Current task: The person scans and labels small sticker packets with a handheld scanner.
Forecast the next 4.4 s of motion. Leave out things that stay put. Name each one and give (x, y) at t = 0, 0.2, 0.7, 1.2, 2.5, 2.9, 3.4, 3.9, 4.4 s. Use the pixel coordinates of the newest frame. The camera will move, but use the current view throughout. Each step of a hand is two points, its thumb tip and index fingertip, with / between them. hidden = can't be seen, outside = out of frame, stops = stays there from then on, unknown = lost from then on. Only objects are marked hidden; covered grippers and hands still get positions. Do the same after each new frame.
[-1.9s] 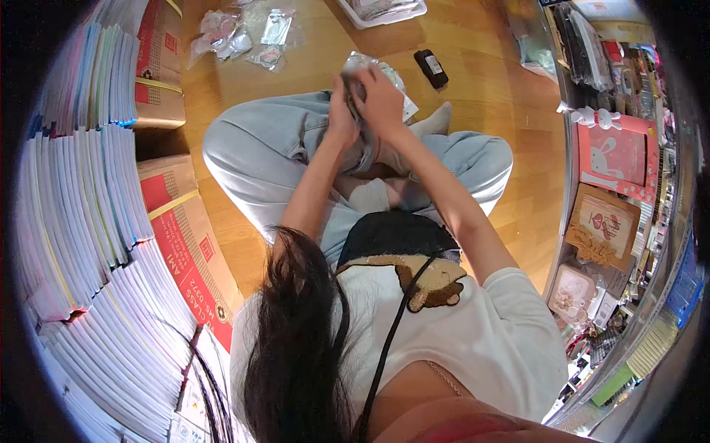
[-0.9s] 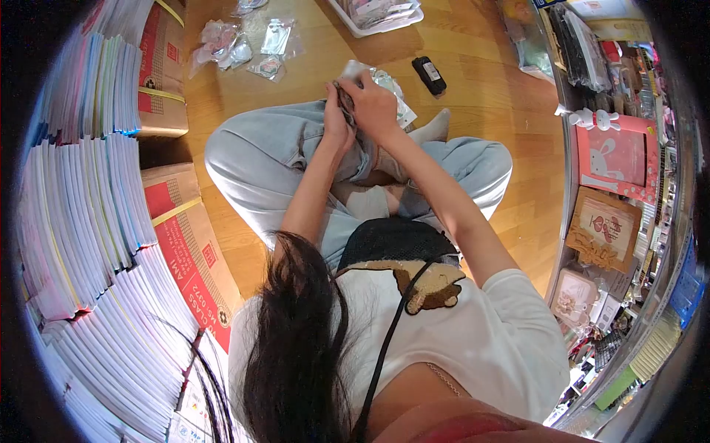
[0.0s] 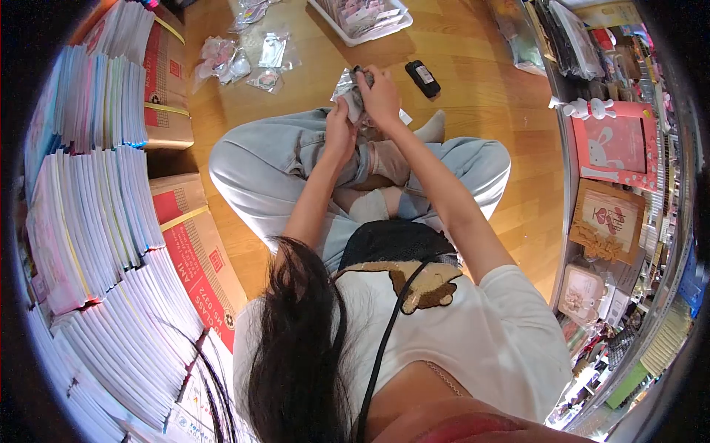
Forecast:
gray cleaning cloth: (364, 84) (348, 113) (393, 111) (432, 112) (414, 118) (412, 119) (410, 118) (411, 123) (432, 139)
white-backed sticker packet: (351, 102) (359, 107) (381, 121) (412, 128) (379, 99) (379, 99) (379, 99) (379, 99) hidden
pink sticker packet: (217, 55) (217, 55) (217, 55) (217, 55) (215, 58) hidden hidden hidden (386, 102)
left hand: (337, 96)/(355, 91) (330, 93)/(352, 89) (369, 113)/(388, 108) (401, 117)/(408, 116) (232, 64)/(222, 56) (275, 60)/(270, 52) (245, 63)/(235, 54) (265, 62)/(260, 67) (373, 85)/(388, 83)
right hand: (356, 77)/(362, 74) (346, 108)/(348, 99) (388, 104)/(393, 99) (433, 101)/(434, 102) (417, 107)/(421, 103) (415, 108)/(420, 104) (414, 107)/(418, 103) (414, 109)/(418, 105) (434, 124)/(445, 109)

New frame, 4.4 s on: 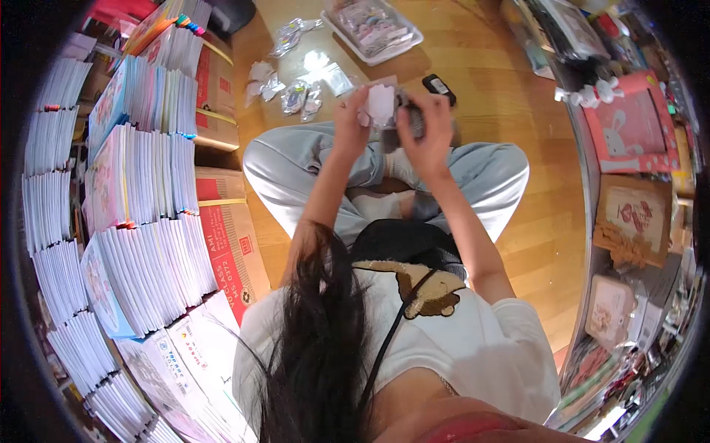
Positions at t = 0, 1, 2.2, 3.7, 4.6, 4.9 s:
gray cleaning cloth: (404, 123) (427, 173) (461, 132) (428, 106) (449, 110) (451, 131)
pink sticker packet: (379, 103) (473, 206) hidden (452, 98) (483, 97) (478, 105)
left hand: (359, 88)/(376, 86) (405, 164)/(430, 136) (441, 108)/(455, 114) (405, 97)/(418, 89) (430, 103)/(440, 107) (449, 132)/(459, 107)
right hand: (404, 111)/(412, 96) (421, 170)/(441, 160) (455, 120)/(461, 94) (429, 100)/(427, 87) (450, 92)/(449, 91) (468, 101)/(440, 104)

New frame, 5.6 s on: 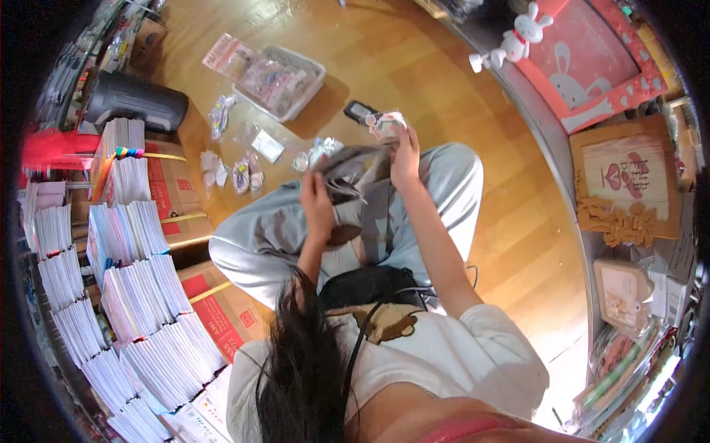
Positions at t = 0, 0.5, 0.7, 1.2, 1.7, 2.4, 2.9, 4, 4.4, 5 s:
gray cleaning cloth: (349, 172) (353, 123) (349, 123) (366, 127) (362, 131) (371, 130) (373, 129) (360, 138) (311, 152) (201, 215)
pink sticker packet: (387, 127) (363, 149) (354, 146) hidden hidden hidden hidden hidden (335, 164) (326, 170)
left hand: (320, 174)/(323, 162) (353, 129)/(342, 112) (343, 123)/(341, 112) (364, 142)/(359, 125) (364, 153)/(358, 136) (375, 151)/(361, 129) (365, 159)/(374, 131) (360, 165)/(364, 137) (311, 153)/(303, 141) (212, 186)/(207, 183)
right hand: (400, 128)/(393, 126) (361, 151)/(351, 141) (362, 144)/(352, 135) (370, 143)/(359, 137) (369, 143)/(354, 139) (383, 136)/(358, 131) (394, 138)/(365, 129) (374, 145)/(351, 139) (350, 153)/(339, 150) (330, 172)/(328, 153)

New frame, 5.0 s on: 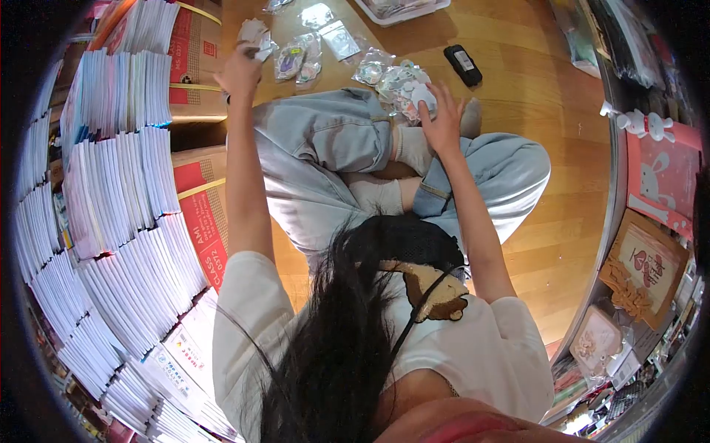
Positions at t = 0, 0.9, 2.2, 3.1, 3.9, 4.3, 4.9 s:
gray cleaning cloth: (227, 89) (357, 99) (493, 92) (470, 78) (470, 71) (466, 73) (497, 93)
purple and yellow sticker packet: (290, 60) (406, 104) hidden hidden (436, 92) (423, 93) hidden
left hand: (258, 58)/(251, 52) (374, 100)/(371, 82) (497, 132)/(490, 101) (472, 93)/(482, 79) (462, 93)/(457, 74) (458, 70)/(461, 54) (484, 97)/(496, 86)
right hand: (421, 103)/(429, 84) (434, 98)/(411, 91) (487, 111)/(460, 87) (481, 102)/(455, 84) (495, 107)/(466, 83) (486, 104)/(455, 81) (489, 103)/(464, 84)

